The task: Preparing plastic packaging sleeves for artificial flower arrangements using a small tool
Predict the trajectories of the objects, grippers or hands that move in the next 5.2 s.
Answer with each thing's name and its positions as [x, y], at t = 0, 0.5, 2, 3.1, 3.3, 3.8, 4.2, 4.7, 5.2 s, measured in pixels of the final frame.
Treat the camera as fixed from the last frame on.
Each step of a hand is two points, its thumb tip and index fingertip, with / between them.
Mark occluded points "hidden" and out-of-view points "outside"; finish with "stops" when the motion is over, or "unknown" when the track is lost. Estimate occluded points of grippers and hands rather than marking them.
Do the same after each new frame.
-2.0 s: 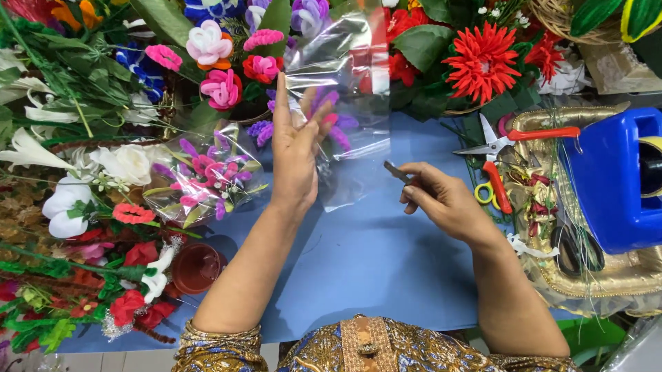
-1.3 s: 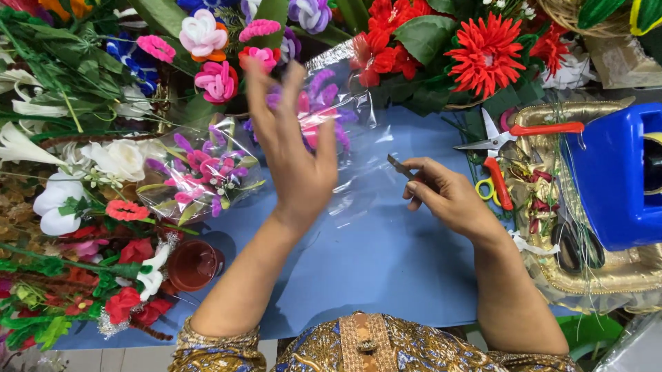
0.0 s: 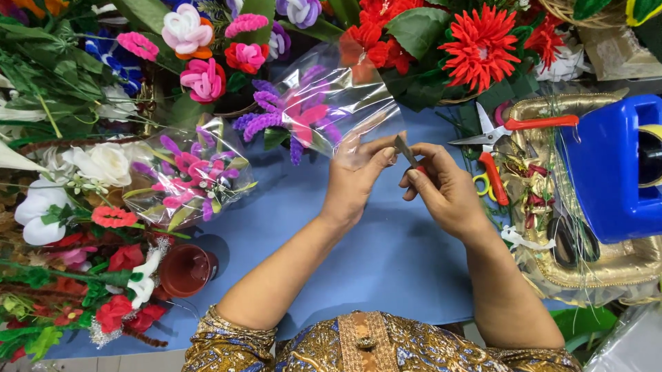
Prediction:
clear plastic sleeve: [343, 105] [340, 104] [332, 110] [324, 118] [329, 116] stops
red-handled utility knife: [421, 167] [419, 169] [405, 174] [399, 177] [398, 179] [403, 177] stops
left hand: [394, 151]/[379, 117] [386, 150]/[374, 117] [370, 157]/[366, 133] [373, 160]/[365, 125] [377, 163]/[366, 126] [370, 159]/[351, 118] [379, 166]/[362, 126] [376, 163]/[361, 131] [376, 162]/[368, 139]
right hand: [412, 171]/[407, 153] [412, 171]/[409, 153] [405, 178]/[392, 153] [397, 180]/[386, 157] [396, 181]/[385, 156] [402, 180]/[391, 153] stops

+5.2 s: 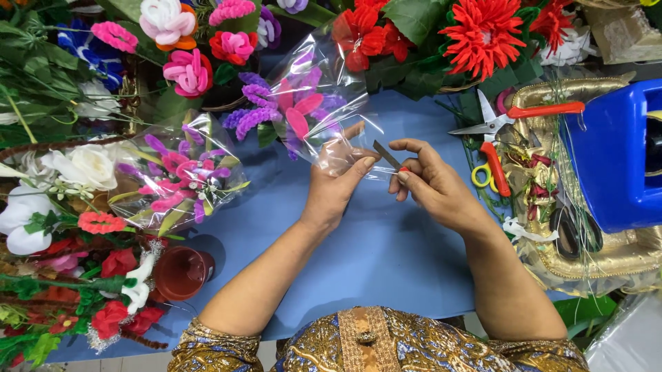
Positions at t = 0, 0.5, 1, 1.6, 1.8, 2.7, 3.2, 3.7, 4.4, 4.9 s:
clear plastic sleeve: [329, 107] [330, 106] [331, 107] [334, 109] [333, 108] [343, 115] [342, 111] [340, 113] [347, 108] [354, 114]
red-handled utility knife: [404, 172] [408, 172] [406, 173] [407, 171] [409, 171] [409, 172] [404, 173] [411, 171] [415, 167] [419, 166]
left hand: [374, 157]/[365, 133] [373, 158]/[361, 128] [374, 159]/[364, 131] [381, 165]/[376, 138] [376, 163]/[369, 135] [370, 160]/[369, 135] [375, 162]/[367, 133] [370, 157]/[359, 124] [372, 161]/[357, 124] [367, 167]/[356, 119]
right hand: [402, 174]/[392, 147] [407, 176]/[393, 150] [406, 176]/[391, 151] [406, 174]/[393, 147] [409, 174]/[395, 147] [408, 173]/[391, 152] [403, 174]/[387, 154] [410, 173]/[393, 149] [414, 169]/[398, 142] [417, 168]/[400, 142]

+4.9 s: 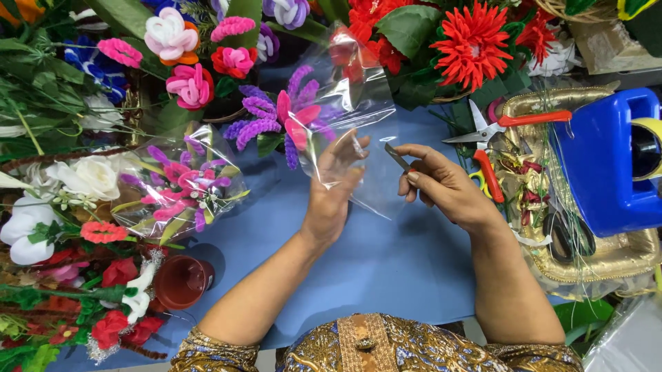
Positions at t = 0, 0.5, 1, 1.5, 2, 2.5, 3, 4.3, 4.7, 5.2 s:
clear plastic sleeve: [350, 124] [350, 127] [350, 132] [329, 133] [326, 135] [336, 132] [345, 133] [347, 140] [348, 154] [347, 155]
red-handled utility knife: [414, 174] [401, 183] [386, 187] [393, 183] [392, 183] [396, 183] [407, 178] [393, 189] [388, 184] [389, 209]
left hand: [363, 175]/[352, 129] [354, 169]/[346, 145] [350, 157]/[355, 146] [365, 165]/[346, 131] [367, 166]/[351, 137] [364, 162]/[348, 133] [373, 170]/[357, 136] [359, 159]/[359, 155] [331, 149]/[355, 158] [340, 150]/[354, 126]
right hand: [412, 176]/[395, 151] [407, 180]/[388, 157] [397, 185]/[378, 164] [398, 185]/[381, 162] [396, 186]/[380, 164] [402, 187]/[383, 165] [406, 181]/[390, 156] [400, 185]/[382, 162] [395, 185]/[378, 162] [398, 192]/[379, 168]

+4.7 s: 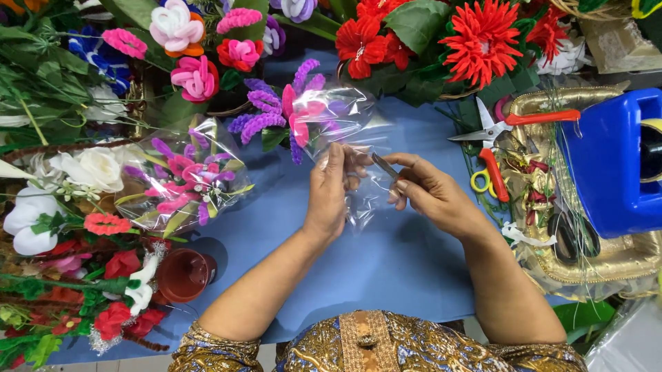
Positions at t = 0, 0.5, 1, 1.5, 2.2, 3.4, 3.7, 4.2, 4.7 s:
clear plastic sleeve: [354, 150] [353, 151] [359, 138] [340, 134] [357, 133] stops
red-handled utility knife: [403, 181] [407, 206] [419, 224] [395, 222] [420, 222] [445, 220] [475, 278] [475, 278] [441, 216]
left hand: [337, 145]/[361, 154] [346, 146]/[361, 122] [333, 141]/[321, 99] [305, 147]/[257, 109] [320, 185]/[302, 160] [396, 212]/[391, 183] [391, 247]/[375, 157] [298, 230]/[262, 142] [387, 247]/[378, 211]
right hand: [401, 182]/[384, 159] [403, 190]/[386, 164] [405, 188]/[389, 165] [392, 185]/[375, 163] [409, 181]/[397, 156] [417, 191]/[413, 163] [302, 307]/[283, 284] [292, 345]/[297, 347] [399, 197]/[396, 186]

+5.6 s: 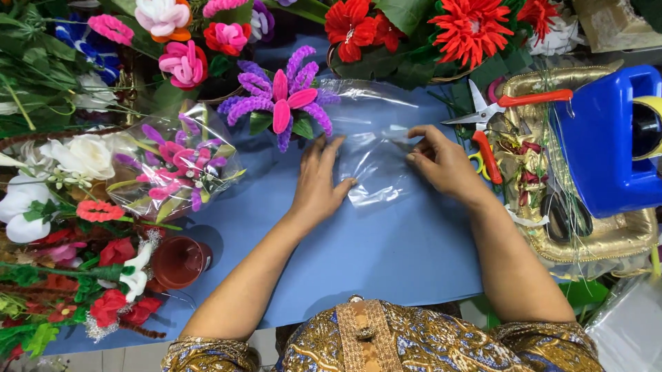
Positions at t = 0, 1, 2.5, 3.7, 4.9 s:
clear plastic sleeve: [372, 143] [374, 167] [359, 157] [352, 156] [347, 143]
red-handled utility knife: [426, 155] [430, 176] [426, 180] [406, 172] [394, 168]
left hand: [352, 181]/[341, 137] [354, 167]/[358, 161] [336, 163]/[343, 152] [367, 162]/[365, 156] [360, 161]/[355, 144]
right hand: [410, 159]/[409, 139] [416, 181]/[405, 172] [418, 173]/[401, 164] [400, 175]/[385, 167] [400, 170]/[385, 162]

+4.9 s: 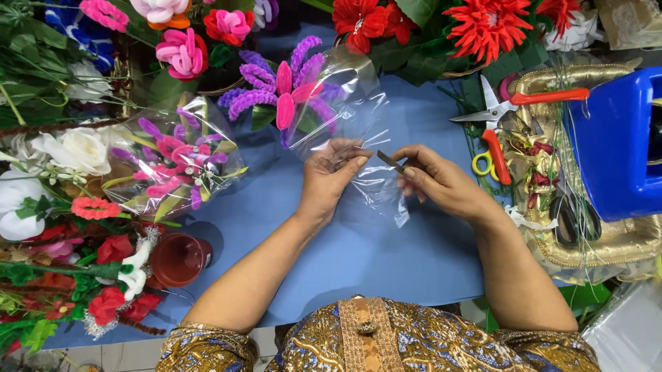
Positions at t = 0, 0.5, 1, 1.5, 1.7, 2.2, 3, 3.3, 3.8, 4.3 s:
clear plastic sleeve: [354, 139] [355, 142] [360, 149] [360, 150] [363, 157] [364, 161] [358, 156] [358, 162] stops
left hand: [367, 159]/[362, 141] [368, 160]/[362, 142] [375, 165]/[368, 146] [376, 166]/[370, 148] [380, 172]/[374, 153] [381, 172]/[377, 153] [358, 153]/[365, 151] [372, 165]/[369, 155] [376, 170]/[374, 156] [371, 166]/[374, 156]

